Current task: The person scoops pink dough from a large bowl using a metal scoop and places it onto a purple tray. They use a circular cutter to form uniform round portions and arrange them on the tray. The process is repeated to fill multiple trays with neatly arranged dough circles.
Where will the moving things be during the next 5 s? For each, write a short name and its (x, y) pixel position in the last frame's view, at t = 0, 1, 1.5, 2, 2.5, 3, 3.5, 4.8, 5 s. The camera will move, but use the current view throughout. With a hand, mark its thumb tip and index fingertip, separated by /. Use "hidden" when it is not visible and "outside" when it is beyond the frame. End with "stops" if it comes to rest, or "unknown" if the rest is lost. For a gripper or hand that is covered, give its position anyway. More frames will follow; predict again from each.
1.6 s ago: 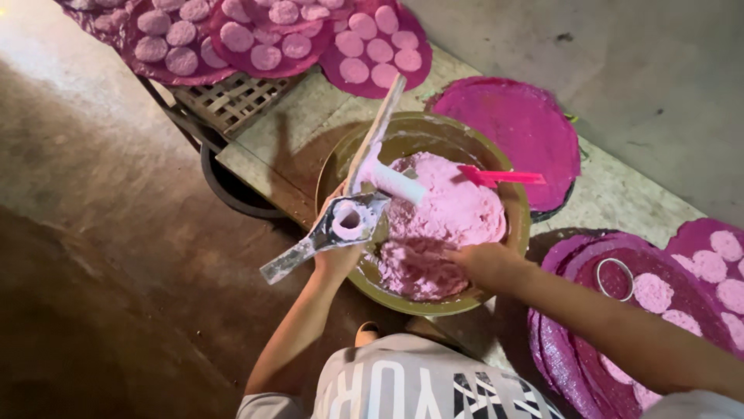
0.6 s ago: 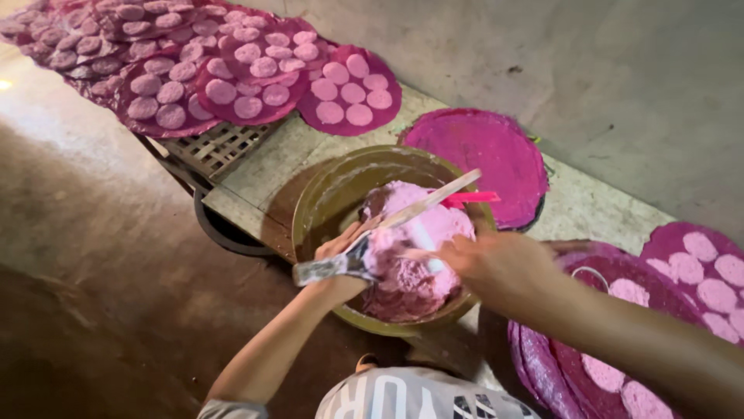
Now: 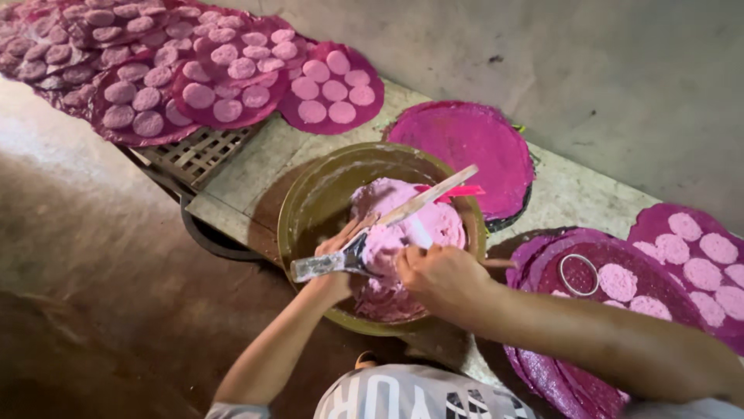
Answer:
metal dough press with plunger: (363, 242) (363, 241) (342, 210) (345, 206) (339, 205) (363, 251) (361, 243) (336, 198) (324, 188)
long metal spreading knife: (424, 258) (425, 253) (394, 242) (393, 243) (399, 258) (424, 261) (420, 254) (396, 236) (391, 255)
left hand: (371, 258)/(373, 221) (375, 253)/(380, 218) (362, 212)/(355, 192) (358, 209)/(345, 179) (354, 213)/(339, 177) (370, 260)/(376, 230) (369, 271)/(371, 225) (351, 213)/(336, 180) (337, 206)/(316, 174)
right hand: (419, 267)/(406, 247) (427, 260)/(420, 243) (417, 267)/(405, 238) (412, 269)/(401, 240) (420, 278)/(413, 255) (424, 275)/(409, 253) (417, 267)/(413, 254) (411, 254)/(401, 233) (414, 276)/(403, 255)

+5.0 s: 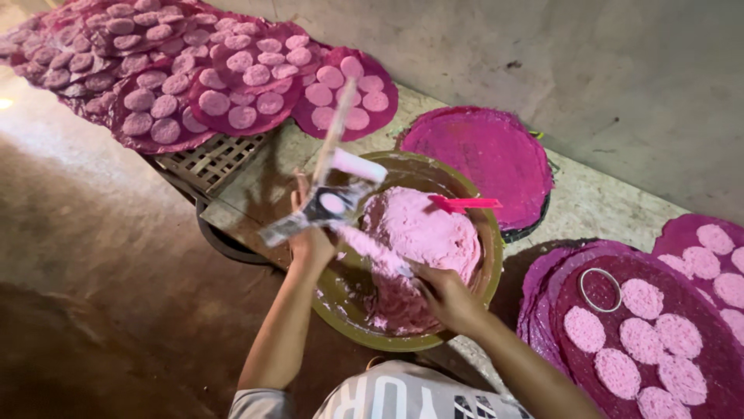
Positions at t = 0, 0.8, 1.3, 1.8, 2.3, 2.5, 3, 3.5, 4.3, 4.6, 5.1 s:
metal dough press with plunger: (328, 196) (544, 346) (631, 364) outside (686, 385) (624, 386) (668, 375) (619, 358) (612, 358) (621, 341) (607, 331)
long metal spreading knife: (395, 263) (424, 288) stops
dark red mesh sheet with dough rounds: (642, 340) (642, 340) (642, 340) (631, 351) (640, 341) stops
round tray stacked with purple mesh sheets: (625, 342) (625, 342) (625, 342) (594, 358) (620, 355) (622, 362) stops
left hand: (340, 213)/(321, 181) (561, 376)/(563, 348) (672, 418)/(682, 383) (546, 282)/(547, 277) (566, 351)/(526, 310) (608, 267)/(647, 270) (636, 275)/(651, 261) (573, 263)/(591, 262) (586, 255)/(604, 261) (596, 245)/(612, 251) (601, 241)/(620, 248)
right hand: (417, 286)/(406, 264) (724, 408)/outside outside/(710, 374) outside outside/(714, 418) outside outside/(732, 405) (731, 361)/(696, 409) (714, 369)/(696, 413) (721, 360)/(698, 388) (718, 371)/(671, 354)

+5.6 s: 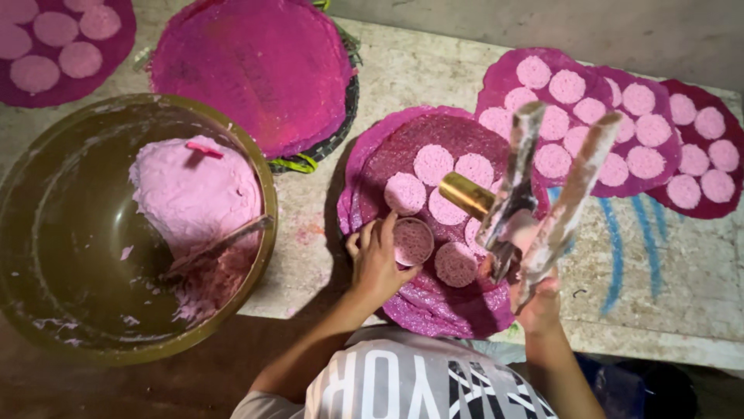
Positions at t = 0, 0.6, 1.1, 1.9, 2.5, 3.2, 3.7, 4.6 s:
metal dough press with plunger: (525, 223) (407, 103) (289, 108) stops
white ring mold: (410, 242) (321, 260) (281, 293) (307, 297) (307, 297) hidden hidden (329, 293)
dark red mesh sheet with dough rounds: (449, 205) (449, 205) (449, 205) (449, 205) (436, 210) (475, 214) (669, 237) (694, 219)
left hand: (418, 270)/(391, 211) (344, 284)/(291, 236) (296, 297)/(273, 264) (355, 220)/(353, 193) (367, 207)/(358, 187) (459, 201)/(473, 184) (686, 206)/(709, 192) (334, 306)/(322, 284)
right hand: (555, 285)/(514, 233) (420, 165)/(418, 158) (320, 154)/(347, 104) (546, 254)/(568, 237) (532, 233)/(541, 225) (619, 237)/(634, 220) outside (537, 240)/(537, 221)

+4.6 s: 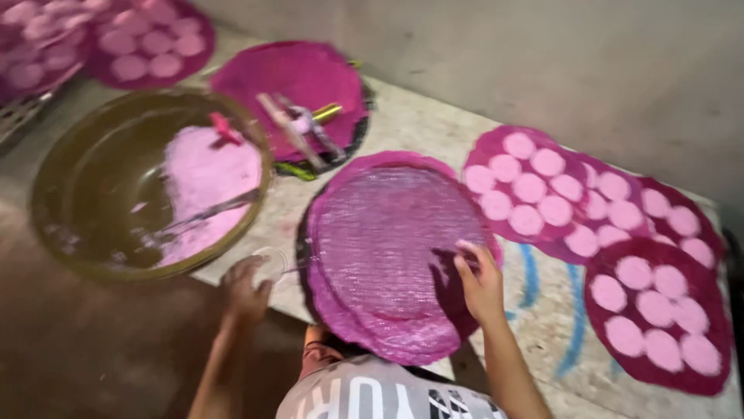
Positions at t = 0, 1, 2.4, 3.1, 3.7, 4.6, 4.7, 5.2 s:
metal dough press with plunger: (301, 127) (367, 122) (352, 219) (354, 223) (421, 219) (360, 341) (391, 370) (277, 338)
white ring mold: (269, 265) (325, 237) (328, 242) (328, 242) (336, 250) (360, 201) stops
left hand: (270, 280)/(265, 257) (308, 253)/(314, 247) (281, 152)/(296, 169) (285, 158)/(298, 173) (332, 269)/(328, 208) (409, 362)/(434, 322) (388, 380)/(410, 351) (231, 325)/(248, 307)
right hand: (457, 259)/(460, 243) (372, 173)/(363, 182) (363, 222)/(377, 235) (368, 226)/(378, 246) (426, 270)/(407, 266) (415, 392)/(438, 341) (414, 414)/(426, 352) (304, 380)/(311, 375)

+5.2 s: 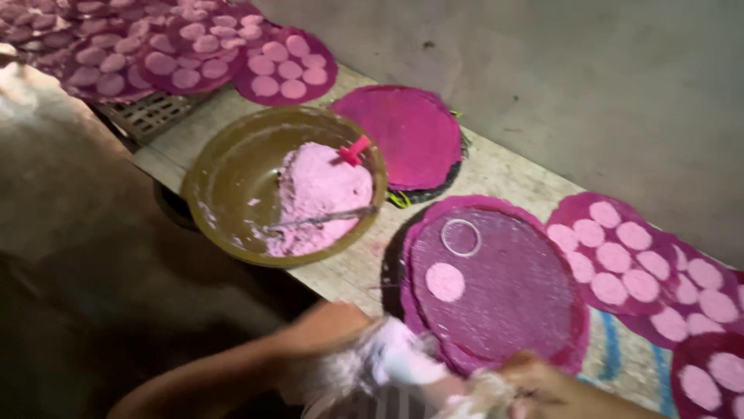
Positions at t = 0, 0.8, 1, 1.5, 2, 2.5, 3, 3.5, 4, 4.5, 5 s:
metal dough press with plunger: (407, 368) (185, 174) (199, 175) (197, 173) (196, 169) (193, 152) (268, 188) (274, 190) (259, 181) (258, 177) (244, 160)
long metal spreading knife: (325, 218) (290, 222) (306, 203) (292, 237) (285, 203) (306, 239) (293, 207) (289, 207) (315, 210) (312, 210) (326, 204)
left hand: (369, 345)/(380, 331) (205, 195)/(198, 183) (213, 190)/(208, 180) (214, 188)/(202, 168) (216, 178)/(205, 161) (213, 165)/(200, 155) (266, 201)/(277, 179) (267, 213)/(275, 178) (265, 196)/(275, 186) (270, 184)/(278, 153) (254, 171)/(259, 165)
right hand: (511, 410)/(484, 409) (313, 227)/(309, 208) (310, 202)/(296, 194) (291, 252)/(295, 243) (287, 203)/(290, 203) (309, 236)/(304, 235) (299, 212)/(288, 198) (278, 205)/(283, 194) (320, 216)/(312, 189) (311, 216)/(314, 199) (332, 217)/(325, 185)

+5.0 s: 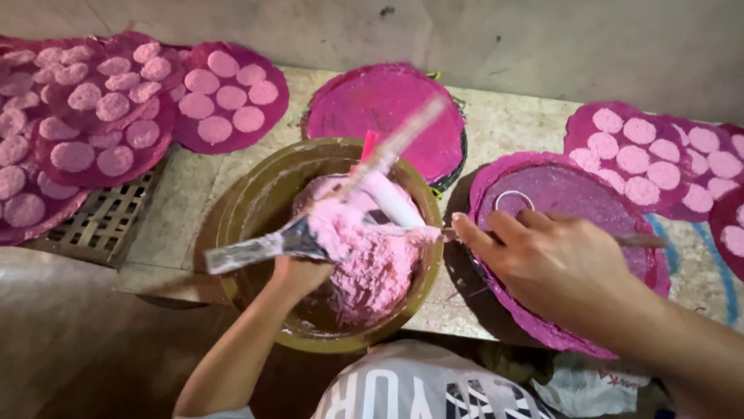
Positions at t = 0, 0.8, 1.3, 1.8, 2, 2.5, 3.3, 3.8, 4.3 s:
metal dough press with plunger: (328, 223) (343, 236) (311, 194) (314, 188) (290, 155) (570, 256) (631, 270) (716, 255) (712, 245)
long metal spreading knife: (448, 235) (408, 247) (380, 247) (388, 245) (400, 264) stops
left hand: (346, 231)/(348, 222) (360, 234)/(350, 206) (331, 194)/(320, 173) (330, 200)/(325, 189) (312, 176)/(278, 147) (531, 298)/(535, 261) (588, 246)/(579, 218) (488, 245)/(474, 234) (546, 267)/(521, 215)
right hand: (517, 264)/(482, 227) (430, 262)/(407, 239) (401, 262)/(391, 229) (407, 259)/(398, 237) (428, 275)/(413, 256) (715, 197)/(674, 131) (731, 339)/(642, 289) (743, 319)/(676, 287) (734, 311)/(671, 283)

